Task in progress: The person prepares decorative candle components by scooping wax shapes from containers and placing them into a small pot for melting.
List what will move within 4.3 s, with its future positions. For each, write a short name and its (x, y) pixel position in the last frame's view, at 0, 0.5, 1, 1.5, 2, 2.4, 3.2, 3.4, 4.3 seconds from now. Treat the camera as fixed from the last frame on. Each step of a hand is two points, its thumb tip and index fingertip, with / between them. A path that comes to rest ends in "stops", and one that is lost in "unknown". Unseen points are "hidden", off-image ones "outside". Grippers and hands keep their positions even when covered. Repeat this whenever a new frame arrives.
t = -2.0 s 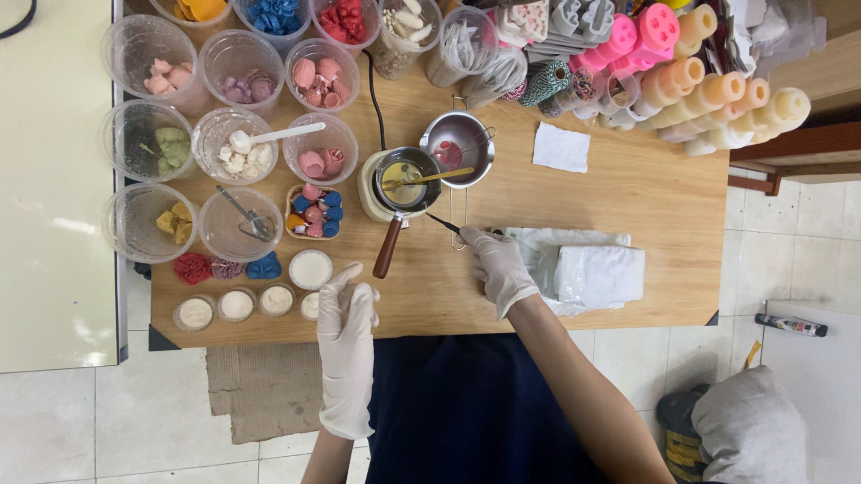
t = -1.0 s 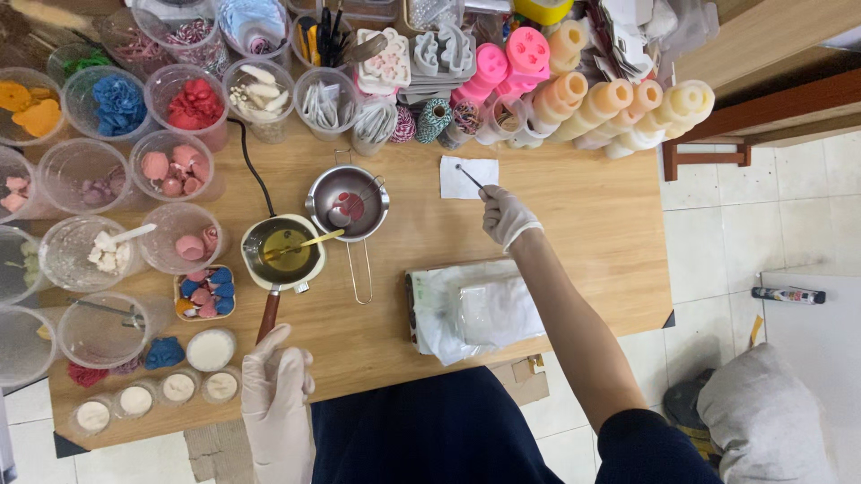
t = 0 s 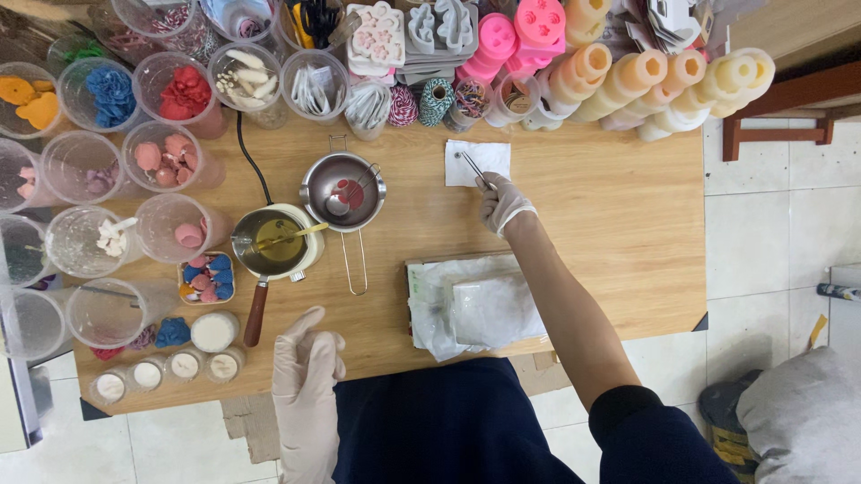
black tweezers: (475, 168) (399, 204) (275, 245) (287, 232) (286, 228) (282, 226) (294, 225) (310, 216) (329, 218)
left hand: (327, 345)/(318, 314) (304, 337)/(298, 309) (201, 339)/(196, 314) (178, 336)/(173, 309) (178, 338)/(175, 311) (175, 340)/(174, 313) (168, 344)/(162, 317) stops
right hand: (484, 172)/(481, 181) (425, 211)/(427, 210) (277, 252)/(286, 240) (292, 235)/(306, 227) (295, 229)/(308, 222) (288, 231)/(302, 221) (310, 218)/(322, 214) (323, 207)/(335, 210) (347, 212)/(358, 220)

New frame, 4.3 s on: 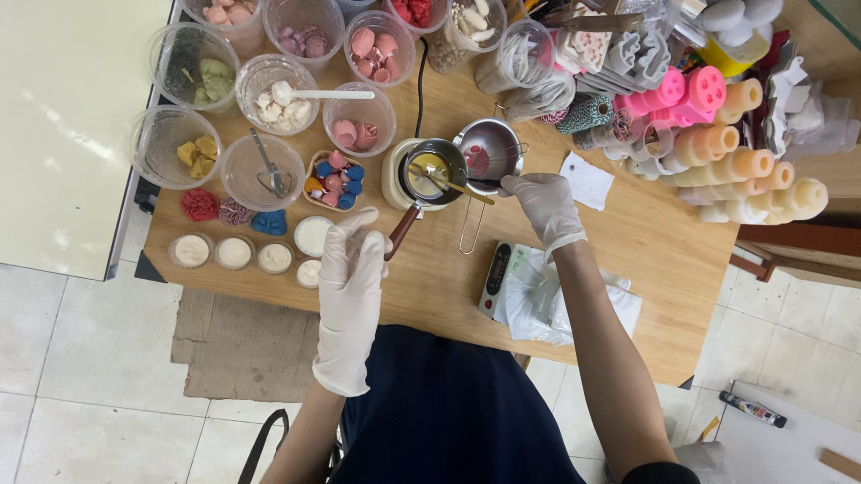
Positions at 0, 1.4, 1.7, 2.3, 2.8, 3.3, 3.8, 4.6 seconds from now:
black tweezers: (482, 181) (573, 194) (614, 192) (596, 180) (599, 184) (574, 174) (458, 177) (457, 174)
small metal wick tab: hidden (546, 182) (601, 187) (579, 171) stops
left hand: (377, 243)/(373, 217) (416, 255)/(413, 227) (450, 261)/(445, 233) (499, 265)/(492, 239) (496, 269)/(489, 243) (418, 250)/(411, 225) (368, 232)/(361, 208) (351, 224)/(345, 202)
right hand: (506, 182)/(506, 193) (580, 195)/(585, 197) (620, 191)/(626, 197) (601, 177)/(608, 184) (605, 182)/(615, 186) (597, 181)/(594, 178) (461, 180)/(469, 175) (462, 175)/(472, 171)

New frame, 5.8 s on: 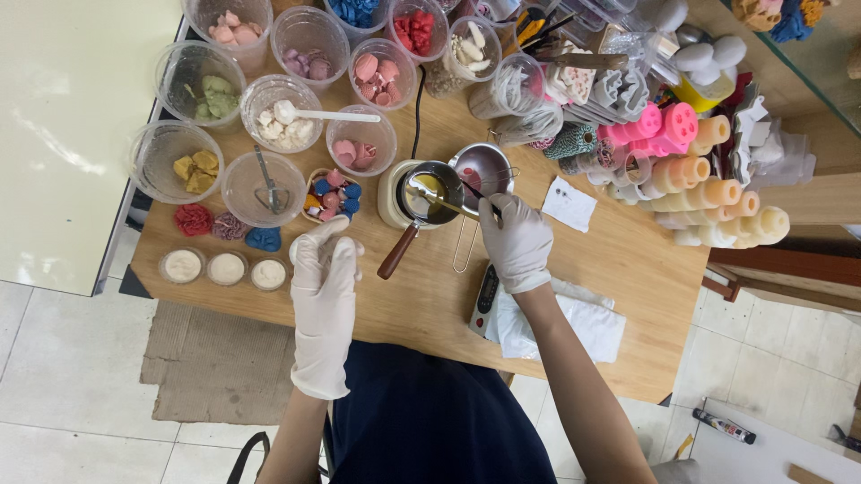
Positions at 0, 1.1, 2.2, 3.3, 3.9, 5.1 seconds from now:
black tweezers: (478, 195) (478, 196) (478, 207) (594, 216) (614, 220) (432, 201)
left hand: (348, 246)/(344, 226) (340, 250)/(336, 227) (348, 250)/(345, 228) (494, 286)/(490, 262) (517, 358)/(488, 321) (388, 325)/(357, 299)
right hand: (485, 201)/(493, 202) (483, 202)/(493, 204) (480, 211)/(489, 214) (597, 223)/(601, 222) (617, 228)/(618, 225) (445, 210)/(451, 200)

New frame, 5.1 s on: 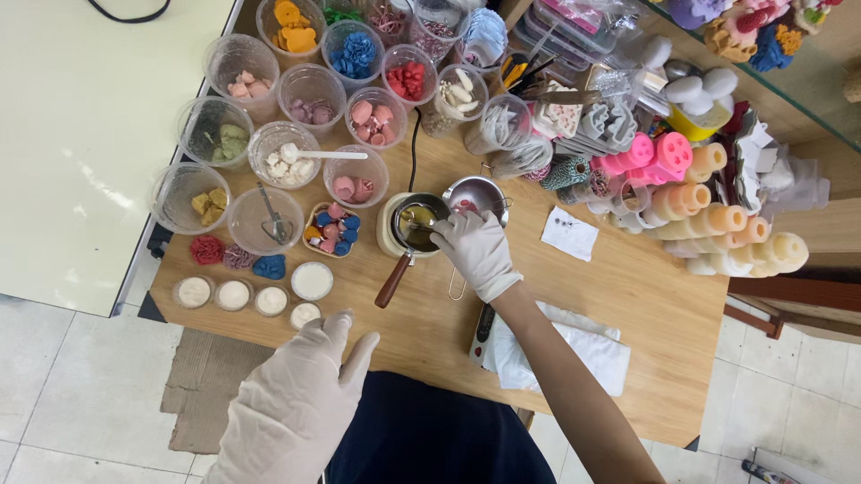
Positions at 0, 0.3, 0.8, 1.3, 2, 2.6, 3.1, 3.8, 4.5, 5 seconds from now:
black tweezers: (422, 227) (419, 225) (452, 221) (480, 215) (470, 219) (479, 218) (479, 222) (625, 256) (608, 239) (612, 241)
small metal wick tab: hidden hidden hidden hidden hidden hidden hidden (598, 246) (577, 227) (574, 218)
left hand: (367, 342)/(341, 318) (365, 340)/(344, 317) (359, 342)/(338, 314) (360, 341)/(336, 312) (354, 344)/(332, 306) (361, 346)/(346, 302) (376, 342)/(362, 295) (390, 373)/(382, 329) (462, 398)/(438, 352) (494, 396)/(467, 350)
right hand: (436, 235)/(441, 226) (428, 234)/(432, 227) (457, 225)/(462, 218) (489, 220)/(496, 215) (482, 224)/(490, 220) (485, 224)/(493, 218) (485, 228)/(491, 226) (629, 262)/(630, 263) (612, 244)/(614, 242) (619, 248)/(620, 247)

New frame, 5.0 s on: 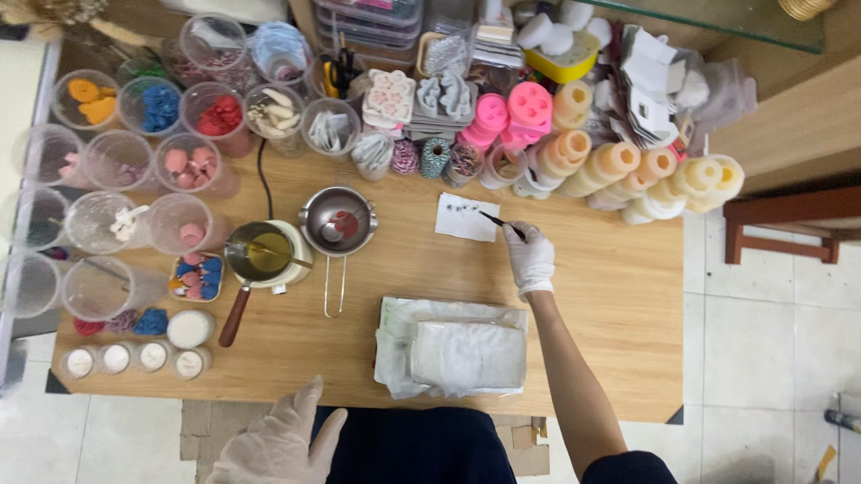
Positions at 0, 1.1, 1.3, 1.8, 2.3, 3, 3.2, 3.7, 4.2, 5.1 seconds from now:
black tweezers: (499, 222) (495, 239) stops
white plastic spoon: (132, 214) (132, 214) (132, 214) (132, 214) (118, 202) (225, 204) (276, 244) (265, 252) (285, 244) (291, 235)
left hand: (332, 420)/(305, 375) (371, 416)/(340, 374) (352, 421)/(320, 392) (192, 363)/(146, 352) (67, 324)/(49, 329) (161, 338)/(145, 345) (193, 346)/(176, 348) (206, 345)/(188, 345) (201, 349)/(182, 354) (259, 295)/(240, 274)
right hand: (506, 228)/(513, 226) (499, 252)/(503, 243) (498, 255)/(504, 243) (359, 265)/(353, 233) (119, 208)/(122, 190) (268, 189)/(270, 196) (310, 238)/(311, 240) (280, 262)/(282, 262) (300, 248)/(304, 246) (302, 235)/(304, 231)

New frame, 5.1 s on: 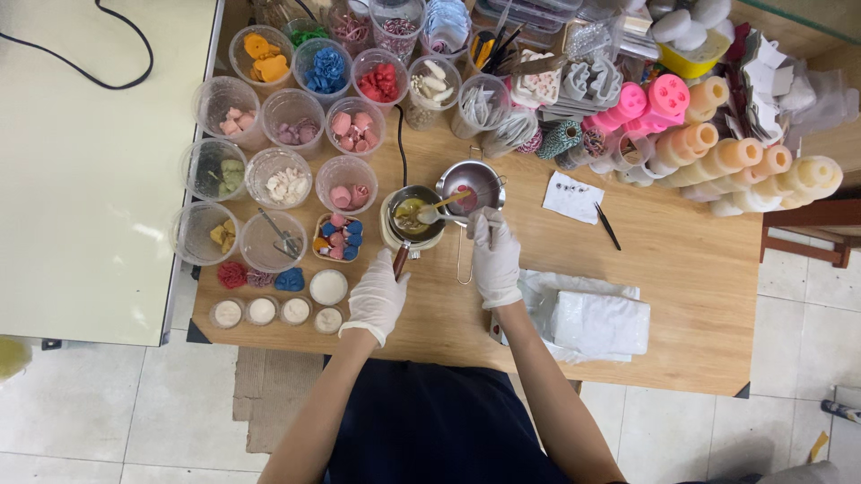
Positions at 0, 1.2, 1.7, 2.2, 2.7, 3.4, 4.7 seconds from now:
white plastic spoon: (452, 218) (428, 218) (441, 212) (448, 210) (449, 205) (433, 206) (441, 214)
left hand: (408, 272)/(388, 250) (400, 254)/(403, 274) stops
right hand: (474, 219)/(472, 216) (453, 209)/(452, 208) (465, 203)/(460, 208) (471, 206)/(466, 206) (466, 206)/(464, 205) (458, 197)/(455, 198) (467, 215)/(463, 217)

